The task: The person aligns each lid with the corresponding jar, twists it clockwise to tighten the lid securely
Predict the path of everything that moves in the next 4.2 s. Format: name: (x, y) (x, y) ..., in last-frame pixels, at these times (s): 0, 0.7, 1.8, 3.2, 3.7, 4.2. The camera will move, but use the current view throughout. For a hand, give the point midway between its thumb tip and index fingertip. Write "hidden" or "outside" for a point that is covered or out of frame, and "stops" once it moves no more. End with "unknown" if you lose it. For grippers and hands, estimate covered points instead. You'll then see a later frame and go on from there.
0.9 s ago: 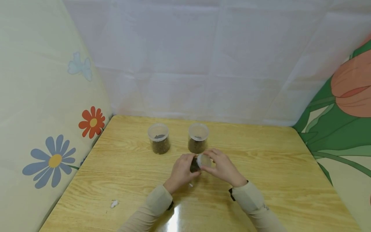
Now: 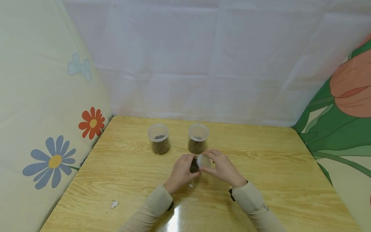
right hand: (203, 162) (203, 161) (203, 163) (204, 162) (205, 161) (216, 159)

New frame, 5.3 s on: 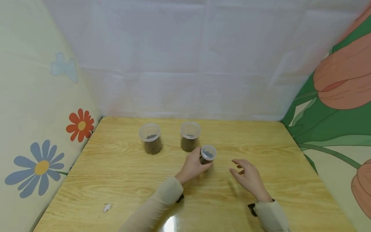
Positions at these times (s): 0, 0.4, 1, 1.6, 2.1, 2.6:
small clear jar with dark contents: (205, 159) (212, 151) (221, 142) (223, 137) (223, 138) (222, 140)
small translucent round lid: (209, 151) (215, 144) (224, 136) (225, 130) stops
left hand: (211, 157) (218, 149) (227, 141) (228, 135) (226, 136) (221, 139)

